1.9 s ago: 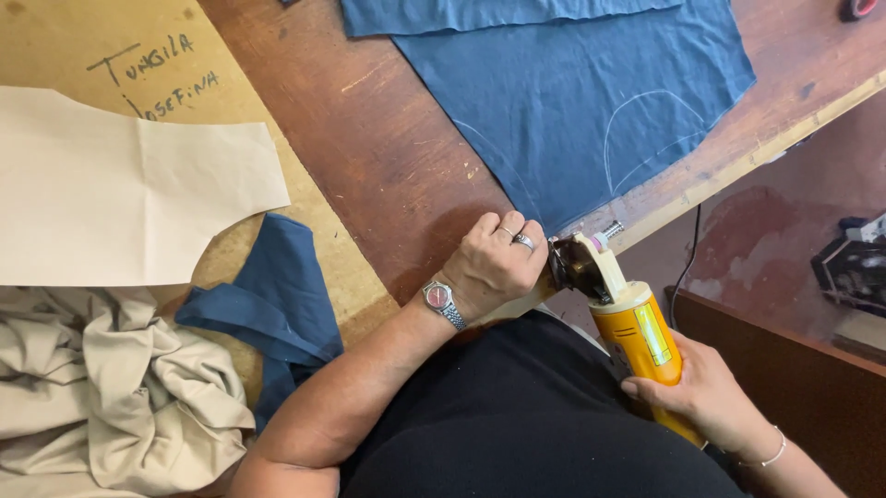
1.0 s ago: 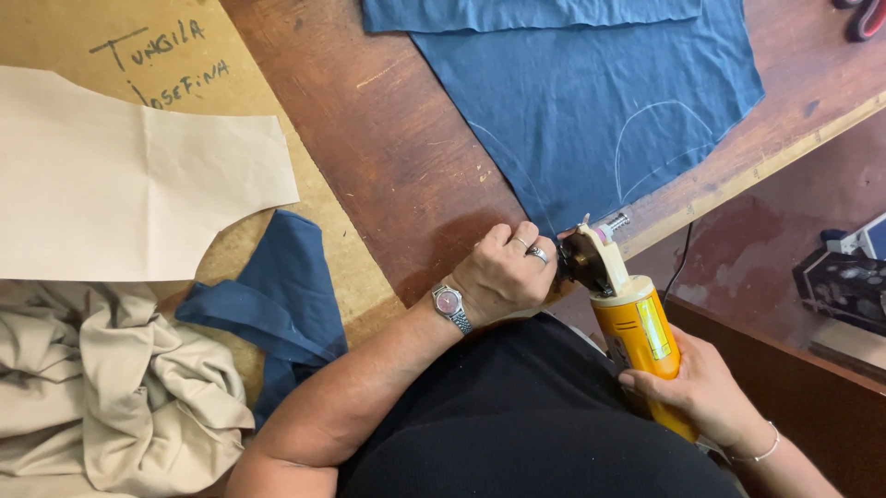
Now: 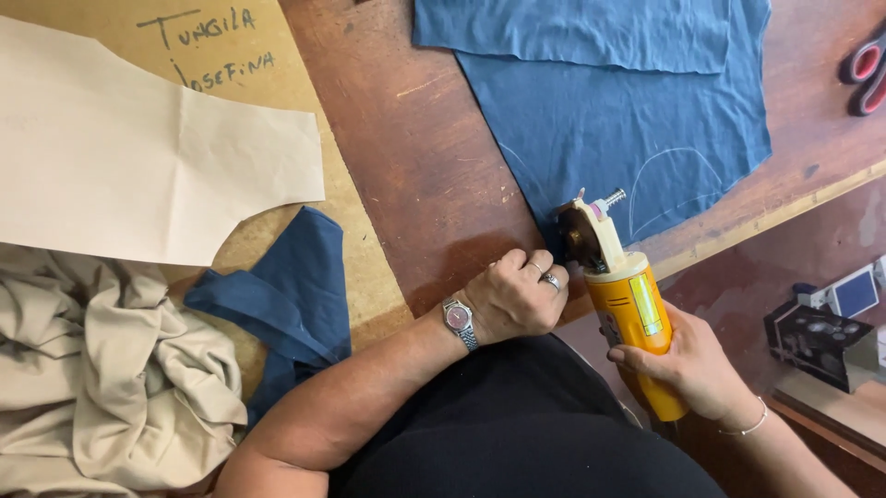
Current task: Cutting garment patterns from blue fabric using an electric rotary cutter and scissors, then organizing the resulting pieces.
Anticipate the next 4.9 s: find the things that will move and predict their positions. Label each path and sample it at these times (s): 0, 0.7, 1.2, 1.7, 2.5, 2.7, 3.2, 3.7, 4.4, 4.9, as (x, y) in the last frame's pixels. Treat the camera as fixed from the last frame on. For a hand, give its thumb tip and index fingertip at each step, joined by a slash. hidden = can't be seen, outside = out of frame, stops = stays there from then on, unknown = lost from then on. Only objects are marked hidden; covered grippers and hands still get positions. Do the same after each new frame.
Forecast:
yellow electric rotary cutter: (629, 304) (623, 252) (614, 208) (603, 187) (825, 308) (824, 296) (809, 285) (769, 285) (768, 270) (763, 262)
blue fabric panel with chalk neckline: (609, 111) (604, 84) (598, 70) (604, 69) (609, 105) (609, 105) (609, 105) (598, 132) (601, 140) (612, 145)
long blue fabric strip: hidden (543, 229) (535, 213) (526, 212) (469, 202) stops
left hand: (546, 273)/(547, 293) (537, 272)/(538, 292) (545, 272)/(539, 292) (548, 265)/(543, 274) (638, 222)/(627, 162) (632, 213)/(613, 133) (679, 256)/(681, 235) (669, 263)/(666, 266) (667, 257)/(667, 267) (668, 278)/(666, 271)
right hand: (614, 352)/(620, 318) (612, 303)/(615, 272) (609, 260)/(614, 234) (622, 246)/(605, 219) (825, 352)/(779, 312) (828, 337)/(787, 308) (828, 333)/(793, 305) (790, 333)/(763, 301) (782, 318)/(761, 281) (778, 310)/(765, 282)

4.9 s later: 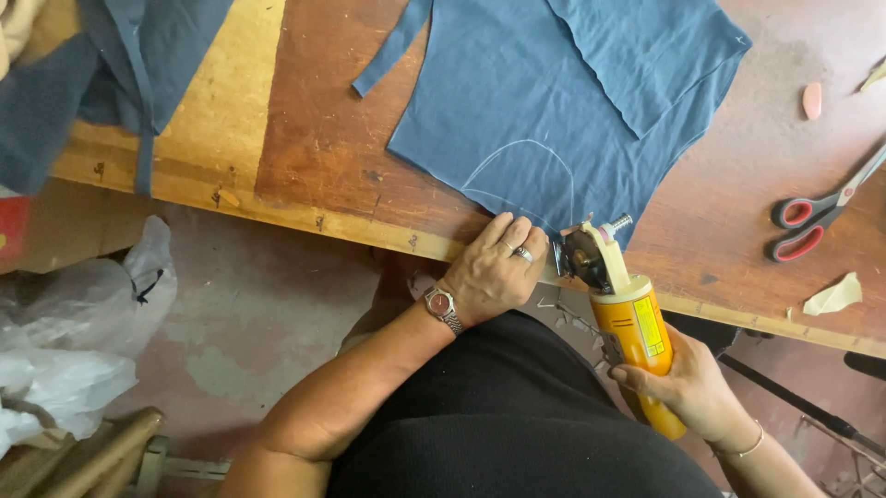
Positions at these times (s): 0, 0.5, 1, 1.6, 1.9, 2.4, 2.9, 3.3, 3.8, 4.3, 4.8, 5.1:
yellow electric rotary cutter: (630, 324) (639, 308) (650, 277) (658, 259) (654, 244) (644, 221) (632, 193) (612, 172) (577, 140) (844, 159) (802, 130) (794, 102)
blue fabric panel with chalk neckline: (561, 100) (559, 95) (562, 89) (559, 80) (563, 71) (560, 65) (558, 57) (558, 53) (577, 63) stops
short blue fabric strip: hidden hidden hidden hidden hidden (503, 230) (499, 225) (490, 219) (488, 225) (504, 251) (353, 172) (353, 172)
left hand: (533, 240)/(537, 244) (522, 242)/(525, 249) (519, 248)/(521, 249) (520, 253)/(522, 254) (519, 253)/(523, 250) (523, 252)/(517, 269) (522, 256)/(516, 276) (526, 253)/(524, 262) (541, 259)/(535, 244) (536, 263)/(528, 273) (477, 146)/(473, 119) (495, 120)/(486, 25)
right hand: (617, 371)/(622, 349) (626, 356)/(638, 335) (636, 329)/(640, 292) (646, 312)/(654, 276) (644, 302)/(649, 269) (638, 281)/(639, 240) (632, 258)/(638, 223) (619, 240)/(634, 207) (597, 224)/(560, 185) (844, 210)/(800, 177) (776, 169)/(830, 152) (758, 148)/(838, 131)

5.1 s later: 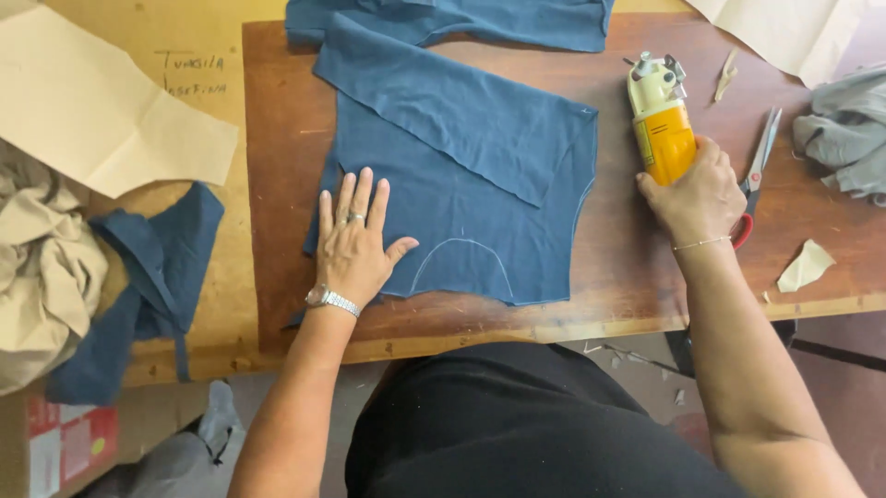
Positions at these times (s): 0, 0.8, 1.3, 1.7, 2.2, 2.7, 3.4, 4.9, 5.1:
yellow electric rotary cutter: (663, 131) (678, 157) stops
blue fabric panel with chalk neckline: (464, 173) (430, 192) (448, 144) (443, 137) (441, 114) (451, 111) (451, 112) (492, 149) (478, 152)
left hand: (414, 240)/(382, 184) (415, 239)/(394, 187) (395, 136)/(381, 86) (369, 90)/(352, 58) (339, 14)/(330, 2) (399, 76)/(400, 82) (395, 61)/(393, 51) outside outside
right hand: (642, 179)/(697, 146) (477, 169)/(477, 131) (571, 31)/(568, 7) (521, 78)/(523, 58) (451, 60)/(448, 50) (418, 91)/(419, 96) (428, 103)/(436, 90) (539, 146)/(561, 77) (457, 139)/(476, 91)

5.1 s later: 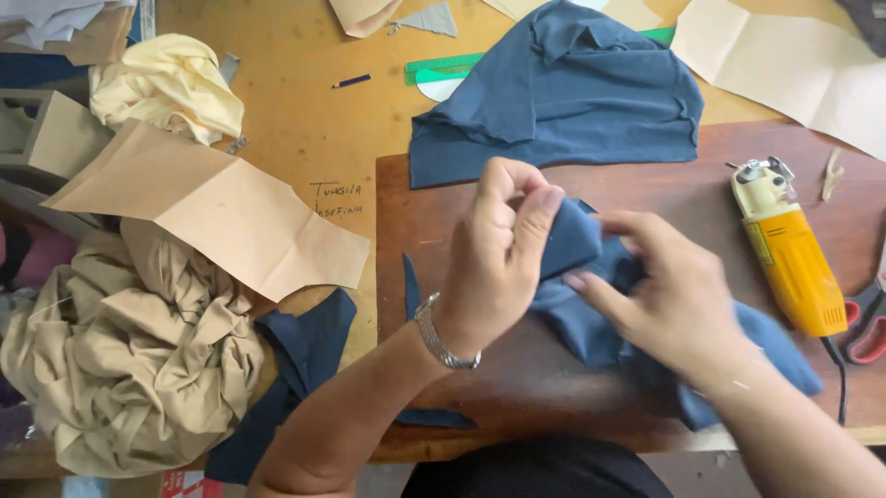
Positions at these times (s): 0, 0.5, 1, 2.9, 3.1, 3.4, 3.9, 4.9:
blue fabric panel with chalk neckline: (623, 304) (483, 300) (465, 83) (680, 408) outside (564, 379) (570, 334) (620, 339)
plain blue fabric panel: (623, 304) (466, 322) (428, 49) (441, 265) stops
left hand: (540, 189)/(535, 196) (42, 141)/(84, 151) outside (446, 331)/(416, 330) outside outside (437, 273)/(418, 266) (440, 433)/(434, 421)
right hand: (593, 283)/(609, 243) (691, 216)/(677, 199) unknown

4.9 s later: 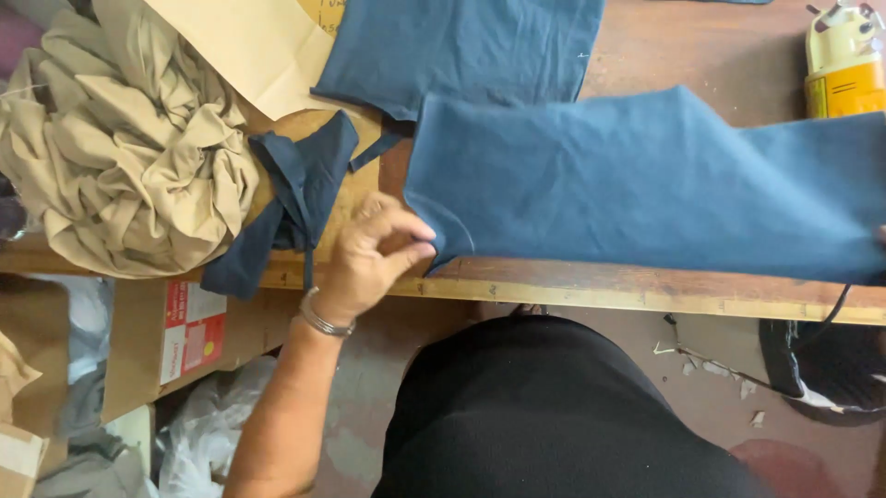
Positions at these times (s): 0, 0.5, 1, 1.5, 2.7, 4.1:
blue fabric panel with chalk neckline: (637, 187) (608, 246) (608, 240) (613, 237) (599, 234) (591, 230)
left hand: (435, 246)/(430, 230) (437, 271)/(425, 269) (470, 209)/(445, 205) (464, 205)/(451, 204) (458, 209)/(446, 188) (434, 211)/(419, 206)
right hand: (866, 264)/(850, 240) (641, 265)/(645, 231) (588, 200)/(595, 185) (587, 196)/(597, 183) (578, 186)/(585, 174) (572, 169)/(585, 166)

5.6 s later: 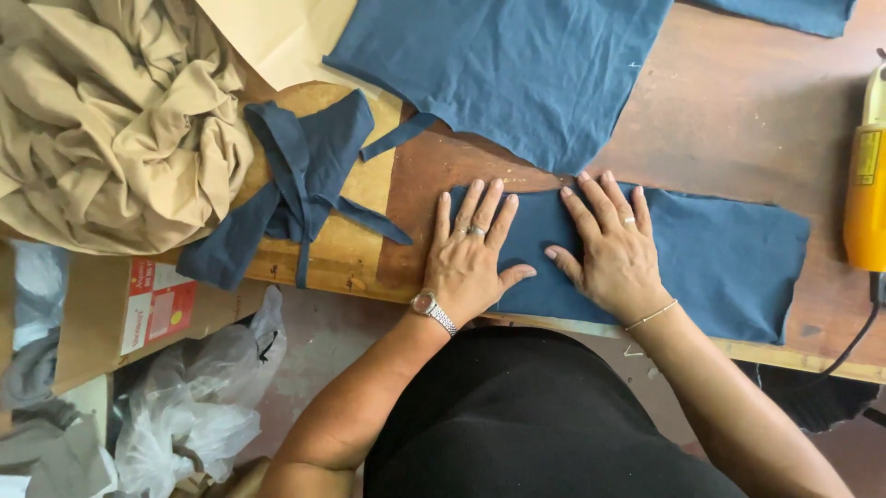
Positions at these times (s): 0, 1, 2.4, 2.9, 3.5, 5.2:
blue fabric panel with chalk neckline: (637, 263) (613, 251) stops
left hand: (538, 273)/(513, 199) (583, 197)/(572, 186) (572, 228)/(574, 210) (594, 307)/(605, 221) (623, 282)/(641, 209) (432, 328)/(433, 307)
right hand: (546, 251)/(566, 191) (602, 192)/(616, 183) (606, 242)/(608, 221) (791, 237)/(808, 229) (699, 238)/(721, 204) outside

